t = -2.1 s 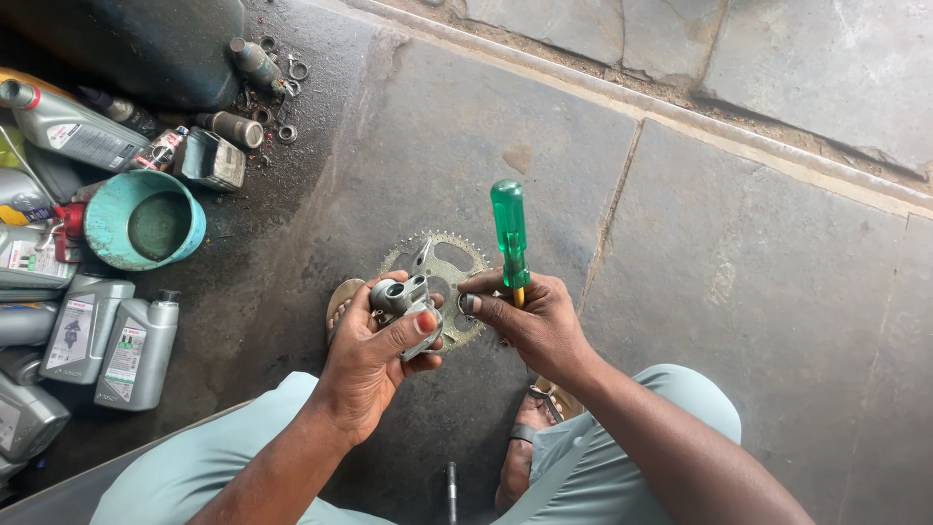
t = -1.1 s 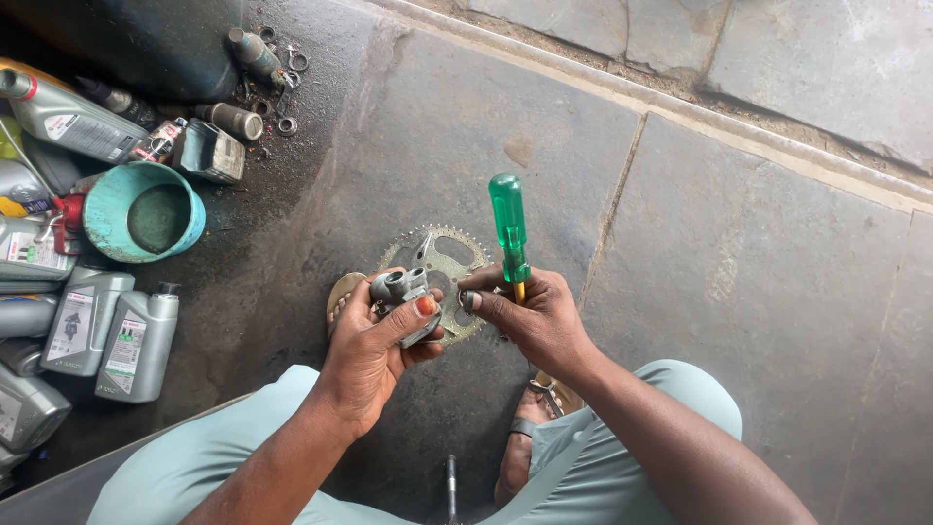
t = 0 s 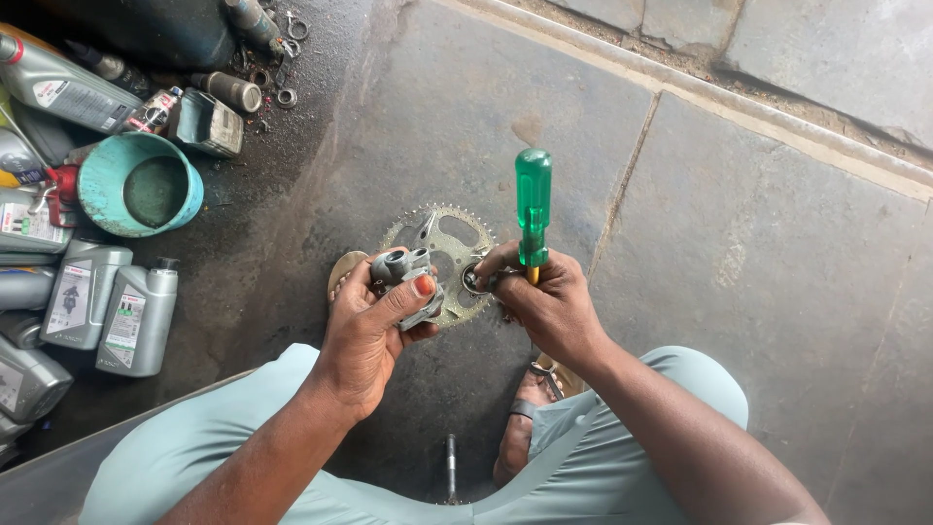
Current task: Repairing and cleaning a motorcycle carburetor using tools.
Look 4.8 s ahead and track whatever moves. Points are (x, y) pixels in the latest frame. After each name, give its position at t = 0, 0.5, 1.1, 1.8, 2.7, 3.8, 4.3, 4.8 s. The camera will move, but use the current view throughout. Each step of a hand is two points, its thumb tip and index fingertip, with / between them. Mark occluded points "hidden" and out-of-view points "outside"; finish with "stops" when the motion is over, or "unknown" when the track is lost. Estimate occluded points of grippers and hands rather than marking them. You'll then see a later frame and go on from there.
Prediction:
grey metal carburetor body: (410, 280) (411, 279) (413, 279) (421, 282) (425, 301) (405, 279) stops
green-handled screwdriver: (534, 264) (529, 259) (528, 261) (533, 262) (498, 300) (604, 303) (638, 298) (603, 328)
small dark ring bushing: (474, 280) (475, 279) (472, 280) (472, 290) hidden (418, 283) stops
left hand: (418, 286)/(411, 260) (421, 283)/(412, 259) (423, 284)/(414, 260) (431, 283)/(425, 269) (431, 285)/(428, 276) (399, 264)/(395, 248) (383, 255)/(402, 255) (387, 257)/(406, 255)
right hand: (498, 283)/(482, 270) (482, 288)/(477, 276) (483, 279)/(472, 263) (478, 290)/(475, 272) (461, 305)/(466, 291) (536, 296)/(549, 276) (583, 305)/(572, 292) (522, 330)/(523, 311)

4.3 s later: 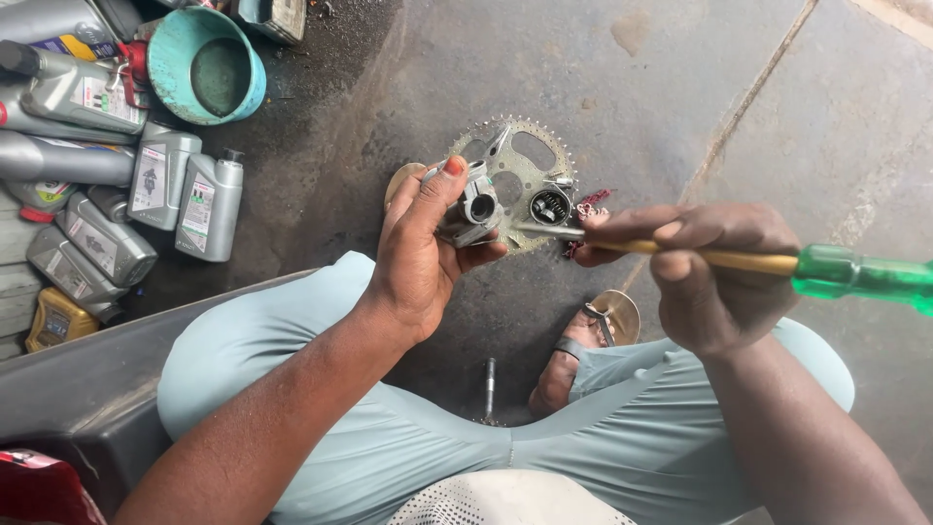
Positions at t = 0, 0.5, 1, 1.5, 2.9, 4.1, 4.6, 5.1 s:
grey metal carburetor body: (472, 204) (475, 207) (477, 208) (479, 212) (484, 216) (482, 224) (485, 232) (494, 233)
green-handled screwdriver: (765, 264) (703, 292) (694, 304) (692, 313) (654, 357) (698, 301) (703, 304) (734, 315)
small dark ring bushing: (481, 207) (485, 210) (487, 211) (488, 215) (484, 218) (506, 243) (506, 247) (502, 235)
left hand: (449, 170)/(469, 172) (453, 172)/(473, 172) (454, 176)/(472, 174) (455, 176)/(474, 177) (454, 170)/(497, 200) (491, 201)/(479, 183) (493, 203)/(494, 197) (480, 188)/(501, 215)
right hand: (686, 262)/(674, 242) (599, 277)/(604, 256) (584, 285)/(599, 265) (587, 289)/(605, 266) (542, 310)/(566, 290) (582, 284)/(601, 264) (595, 283)/(612, 263) (594, 291)/(607, 283)

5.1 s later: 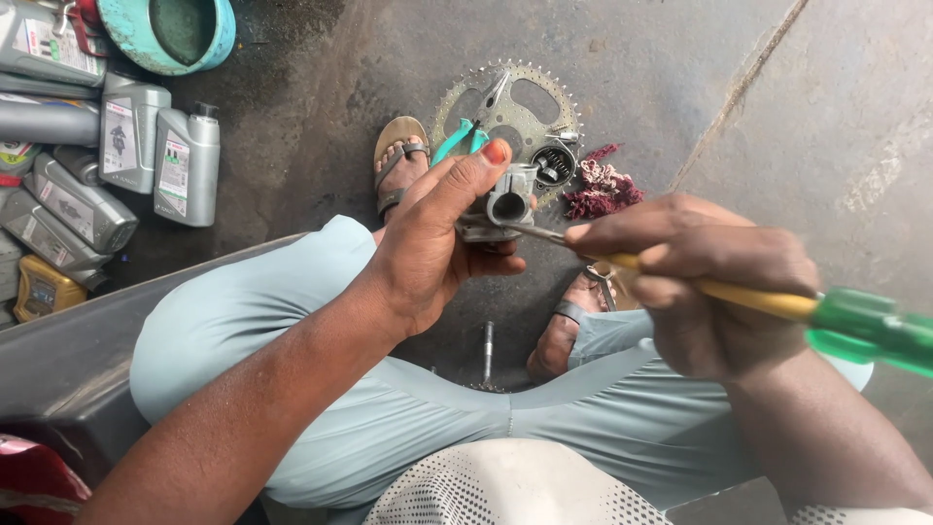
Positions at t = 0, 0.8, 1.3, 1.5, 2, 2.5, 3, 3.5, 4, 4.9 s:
grey metal carburetor body: (500, 204) (494, 201) (496, 205) (497, 204) (503, 213) (510, 207) (511, 189) (505, 186) (510, 186) (501, 182)
green-handled screwdriver: (780, 305) (748, 281) (744, 310) (768, 255) (755, 127) (739, 111) (785, 112) (831, 202) (817, 253) (803, 293)
small dark ring bushing: (509, 207) (511, 222) (511, 225) (511, 223) (510, 220) (517, 211) (522, 207) (521, 197) stops
left hand: (484, 153)/(508, 183) (499, 174)/(499, 156) (498, 176)/(502, 156) (494, 175)/(506, 164) (493, 165)/(514, 185) (494, 166)/(524, 191) (508, 216)/(518, 184) (507, 206)/(511, 177) stops
right hand: (613, 273)/(628, 265) (617, 270)/(633, 245) (592, 294)/(620, 271) (629, 277)/(643, 245) (679, 170)/(671, 144) (687, 127)/(654, 151) (729, 124)/(695, 145) (731, 214)/(748, 181) (688, 250)/(721, 208) (664, 265)/(688, 257)

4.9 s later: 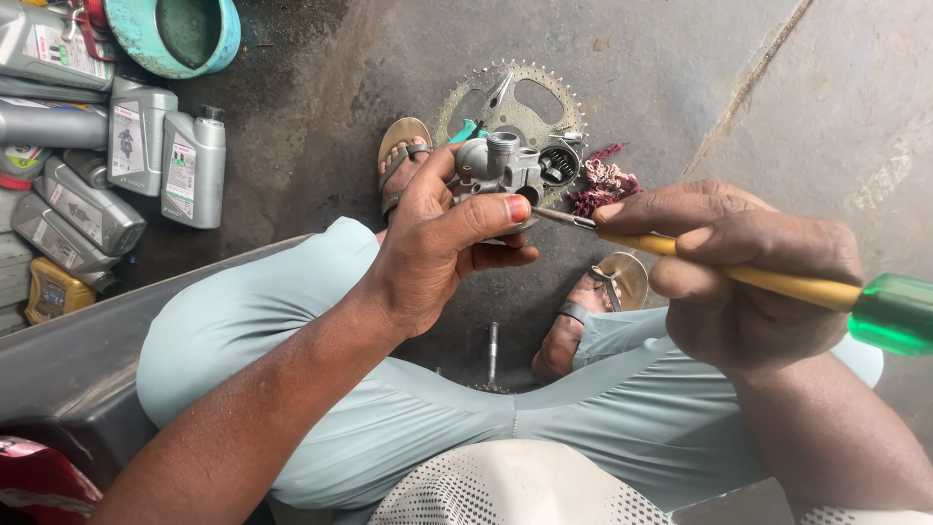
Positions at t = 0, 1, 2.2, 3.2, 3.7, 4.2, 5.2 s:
grey metal carburetor body: (500, 178) (511, 178) (501, 179) (492, 172) (487, 177) (496, 182) (503, 198)
green-handled screwdriver: (809, 290) (908, 240) (668, 359) (614, 399) (646, 408) (762, 346) (872, 274)
small dark ring bushing: (528, 195) (530, 193) (518, 174) (495, 170) (495, 186) (505, 199) (520, 211)
left hand: (512, 203)/(509, 170) (513, 197)/(517, 173) (486, 157)/(500, 182) (458, 148)/(508, 186) (452, 155)/(501, 164) (473, 172)/(501, 177) (501, 193)/(505, 191)
right hand: (664, 262)/(690, 253) (784, 234)/(792, 211) (545, 296)/(589, 270) (537, 307)/(563, 305) (540, 353)/(570, 327) (656, 316)/(649, 291) (746, 253)/(751, 220)

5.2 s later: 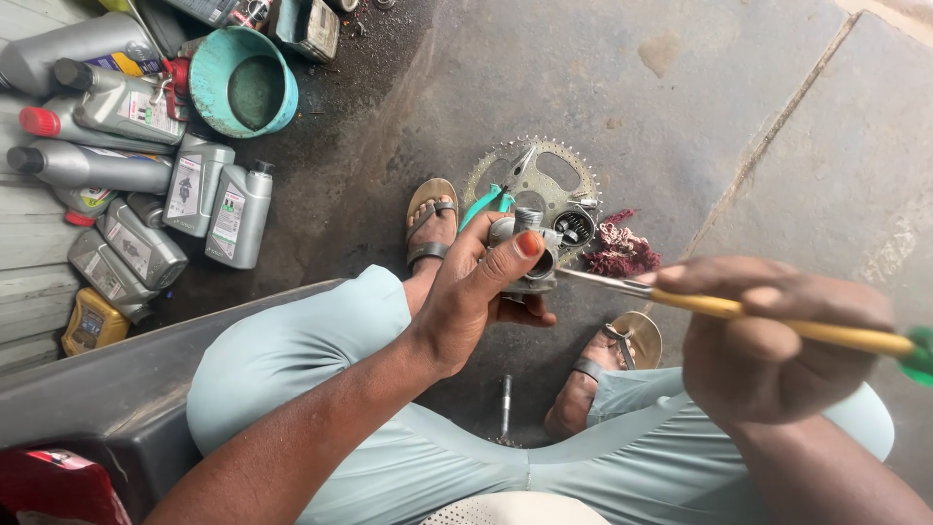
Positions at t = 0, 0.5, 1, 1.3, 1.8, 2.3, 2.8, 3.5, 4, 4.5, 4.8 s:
grey metal carburetor body: (528, 251) (522, 255) (526, 261) (529, 264) (516, 255) (499, 253) (511, 256) (500, 235) (539, 350) (502, 253) (491, 239)
green-handled screwdriver: (853, 338) (875, 345) (607, 394) (589, 382) (803, 308) (816, 337) (616, 380) (768, 290) (805, 269) (749, 275) (714, 274)
small dark ring bushing: (542, 262) (552, 284) (537, 273) (529, 266) (514, 255) (534, 288) (608, 259) (708, 219) (751, 210) (660, 235) (625, 256)
left hand: (528, 248)/(529, 244) (531, 266)/(534, 230) (549, 289)/(521, 218) (558, 294)/(526, 231) (492, 228)/(528, 241) (507, 280)/(510, 209) (536, 302)/(511, 214) (502, 223)/(497, 205) (519, 362)/(525, 266) (486, 253)/(504, 208) (465, 218)/(488, 218)
right hand: (743, 313)/(748, 284) (780, 327)/(790, 301) (572, 367)/(560, 291) (577, 372)/(558, 289) (845, 321)/(774, 243) (745, 303)/(731, 238) (588, 332)/(565, 293) (669, 266)/(672, 248) (764, 242)/(765, 231) (676, 254)/(681, 237) (634, 275)/(646, 216)

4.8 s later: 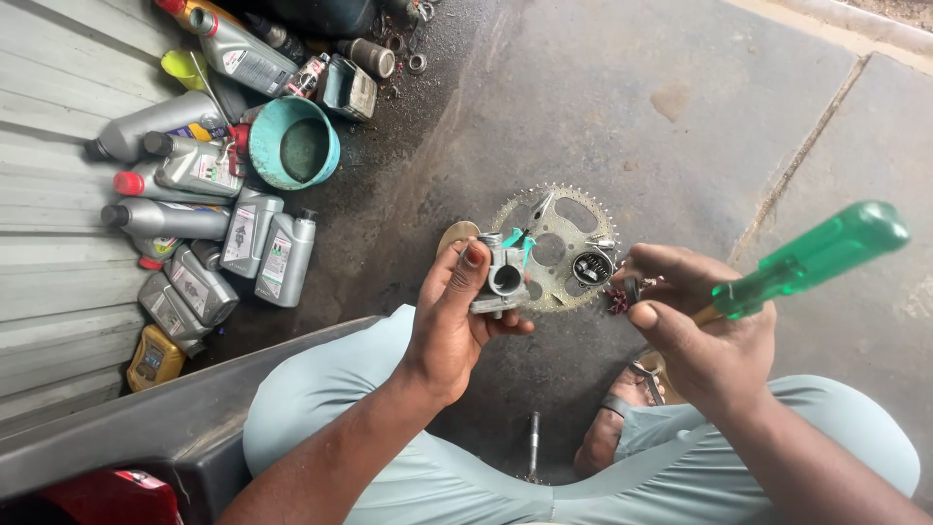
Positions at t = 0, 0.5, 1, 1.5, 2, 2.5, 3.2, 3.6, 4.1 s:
grey metal carburetor body: (500, 276) (550, 291) (564, 302) (563, 299) (537, 280) (533, 280) (540, 288) (542, 290) (534, 291)
green-handled screwdriver: (717, 308) (695, 321) (665, 347) (656, 348) (792, 245) (809, 416) (770, 427) (767, 447) (884, 235)
small dark ring bushing: (630, 290) (604, 300) (576, 304) (572, 301) (547, 284) (542, 282) (553, 293) (556, 298) (543, 303)
left hand: (472, 258)/(499, 255) (516, 262)/(550, 279) (538, 273)/(566, 291) (538, 271)/(566, 288) (515, 259)/(542, 272) (505, 256)/(530, 265) (520, 266)/(540, 269) (521, 269)/(543, 271) (507, 265)/(537, 261)
right hand: (638, 309)/(649, 251) (607, 319)/(615, 280) (575, 331)/(583, 291) (574, 327)/(580, 281) (843, 333)/(779, 254) (733, 403)/(712, 372) (652, 373)/(657, 346) (864, 282)/(851, 264) (914, 234)/(851, 231)

